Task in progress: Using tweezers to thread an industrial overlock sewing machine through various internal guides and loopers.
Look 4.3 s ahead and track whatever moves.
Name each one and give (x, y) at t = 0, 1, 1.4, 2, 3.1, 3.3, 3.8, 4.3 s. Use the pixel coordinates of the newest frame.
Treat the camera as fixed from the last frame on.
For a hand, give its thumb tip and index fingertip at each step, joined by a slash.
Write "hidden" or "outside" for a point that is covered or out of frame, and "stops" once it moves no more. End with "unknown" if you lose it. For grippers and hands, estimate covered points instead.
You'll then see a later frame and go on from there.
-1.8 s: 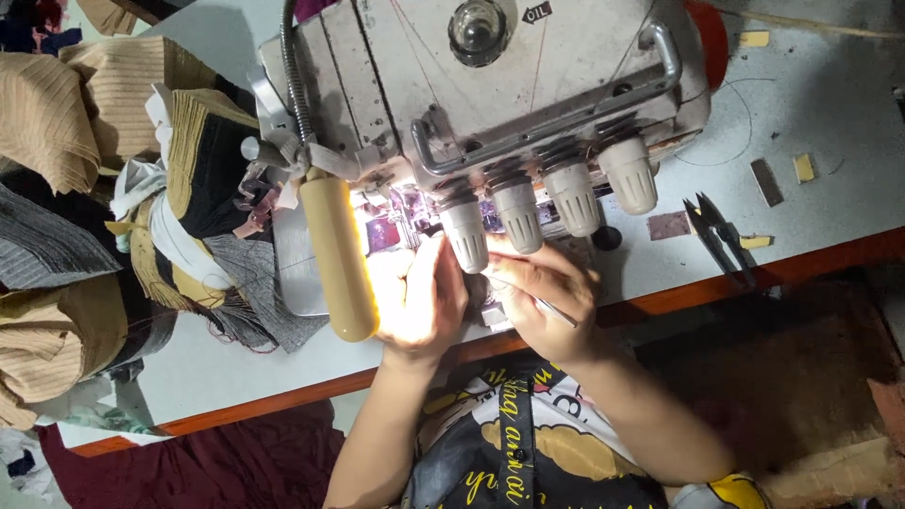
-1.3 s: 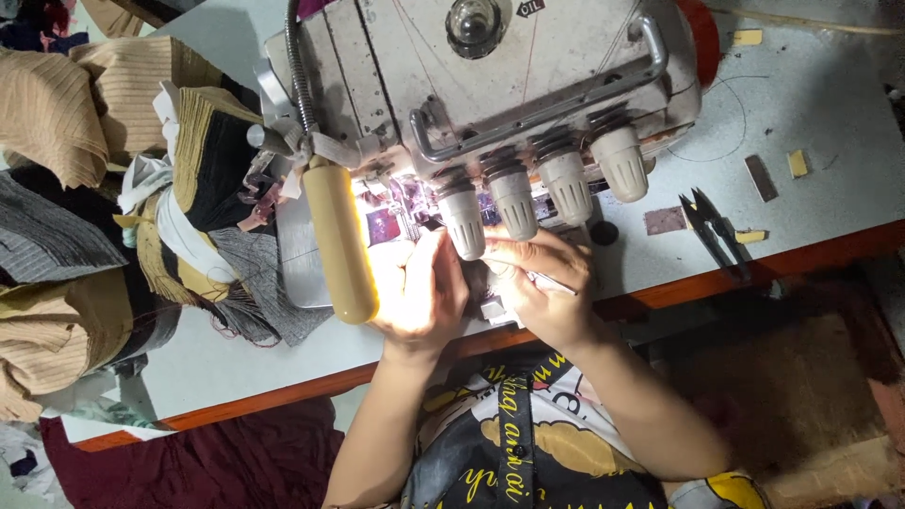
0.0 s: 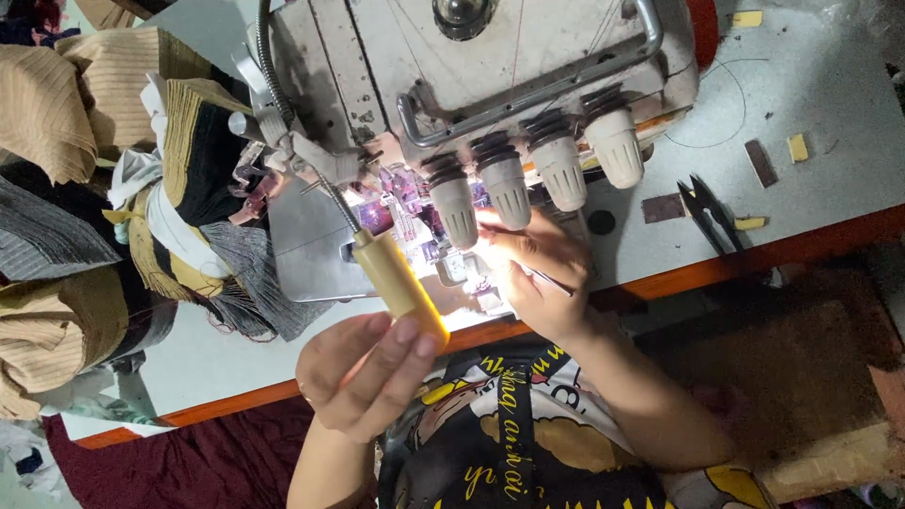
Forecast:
metal tweezers: (534, 271) (519, 274) (526, 279) (531, 276) (530, 274) (542, 274) (577, 284) (536, 281)
left hand: (424, 330)/(430, 344) (365, 267)/(362, 251) (362, 274)/(363, 256) (360, 281)/(365, 259) (355, 286)/(367, 262) (353, 284)/(367, 263) (386, 258)/(398, 269) (424, 263)/(399, 284)
right hand: (506, 237)/(487, 234) (482, 246)/(469, 240) (494, 255)/(479, 250) (491, 252)/(481, 248) (505, 251)/(493, 241) (510, 255)/(501, 247) (524, 274)/(512, 261) (514, 256)/(489, 251)

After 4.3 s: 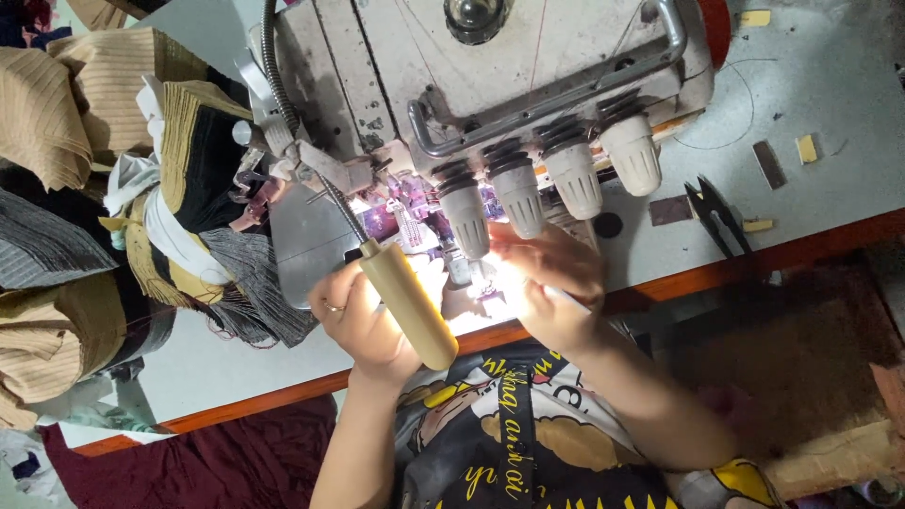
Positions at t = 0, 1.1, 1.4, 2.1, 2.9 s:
metal tweezers: (546, 287) (559, 258) (565, 253) (586, 253) hidden
left hand: (432, 270)/(407, 291) (443, 218)/(430, 232) (441, 222)/(434, 233) (463, 262)/(439, 286) (455, 320)/(456, 304)
right hand: (523, 261)/(497, 257) (524, 243)/(517, 245) (526, 245)/(519, 245) (541, 234)/(538, 225) (478, 264)/(474, 250)

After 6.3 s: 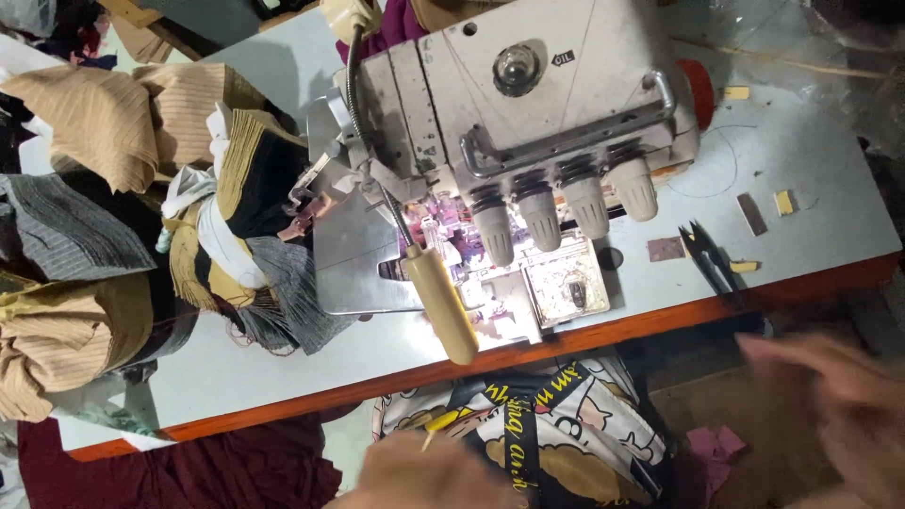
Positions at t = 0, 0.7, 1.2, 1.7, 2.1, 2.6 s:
yellow gooseneck lamp: (443, 305) (443, 305) (443, 305) (443, 305) (413, 288) (424, 286)
left hand: (546, 437)/(604, 444) (496, 389)/(472, 328) (470, 379)/(478, 339) (452, 372)/(481, 345) (436, 366)/(395, 340) (448, 365)/(396, 336)
right hand: (819, 331)/(786, 315) (510, 299)/(502, 288) (506, 278)/(491, 271) stops

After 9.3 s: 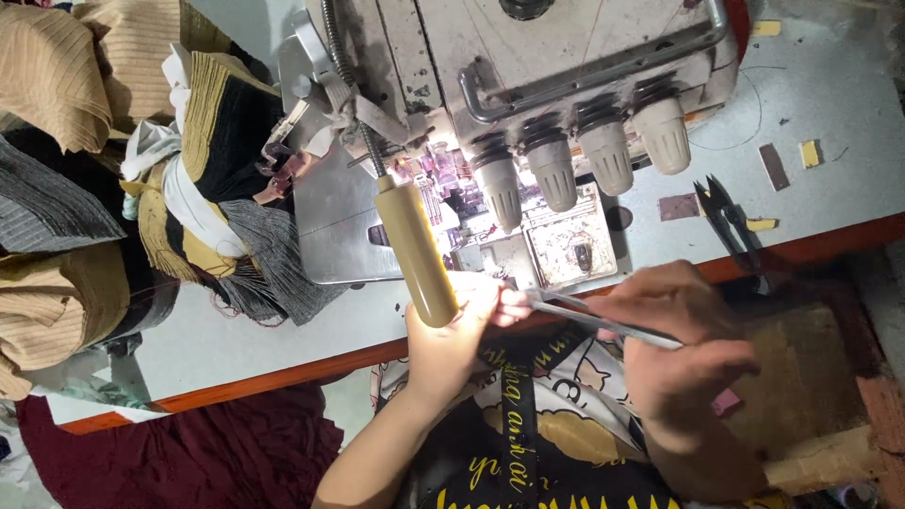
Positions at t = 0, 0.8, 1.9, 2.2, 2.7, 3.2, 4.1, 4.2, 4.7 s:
metal tweezers: (601, 322) (514, 252) (515, 260) (516, 259) (518, 248) (587, 317) (603, 310) (608, 287) (536, 271)
left hand: (493, 291)/(495, 284) (497, 291)/(495, 281) (496, 289)/(495, 281) (498, 288)/(497, 281) (498, 288)/(499, 285) (491, 284)/(492, 280) (501, 319)/(496, 320) (485, 321)/(470, 312) (481, 289)/(468, 278)
right hand: (726, 362)/(595, 306) (512, 242)/(503, 243) (513, 255)/(498, 256) (516, 256)/(502, 257) (520, 242)/(509, 238) (560, 318)/(561, 308) (586, 305)/(582, 298) (590, 281)/(584, 278) (504, 235)/(498, 238)

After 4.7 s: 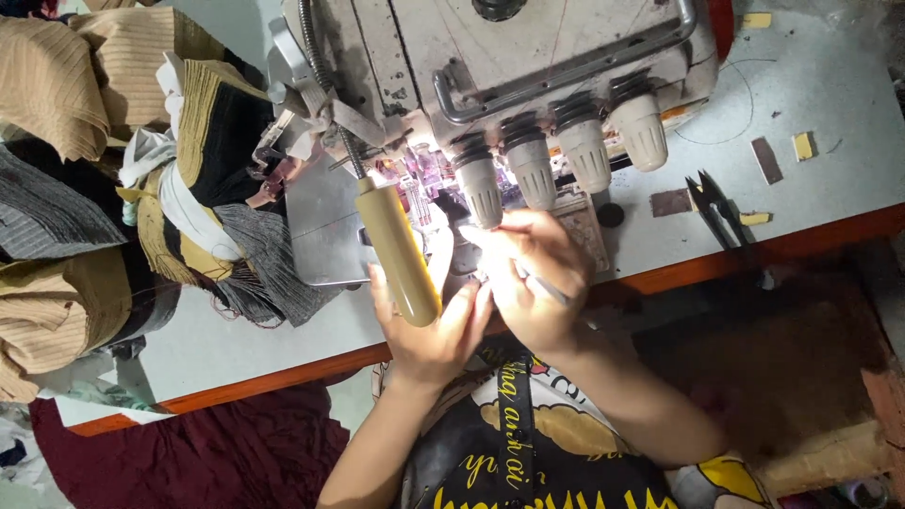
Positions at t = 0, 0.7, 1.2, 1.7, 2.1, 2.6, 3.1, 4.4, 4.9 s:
metal tweezers: (523, 271) (512, 275) (510, 273) (515, 277) (525, 276) (569, 383) (625, 309) (562, 292) (617, 320)
left hand: (471, 289)/(458, 279) (437, 278)/(407, 293) (438, 275)/(411, 293) (437, 278)/(410, 292) (444, 276)/(411, 291) (497, 332)/(522, 333) (578, 480)/(593, 473) outside (477, 345)/(484, 338)
right hand: (492, 236)/(485, 239) (467, 232)/(461, 232) (467, 231)/(462, 228) (471, 237)/(467, 233) (501, 242)/(487, 248) (598, 397)/(604, 420) (594, 307)/(589, 306) (534, 275)/(516, 276) (555, 306)/(565, 289)

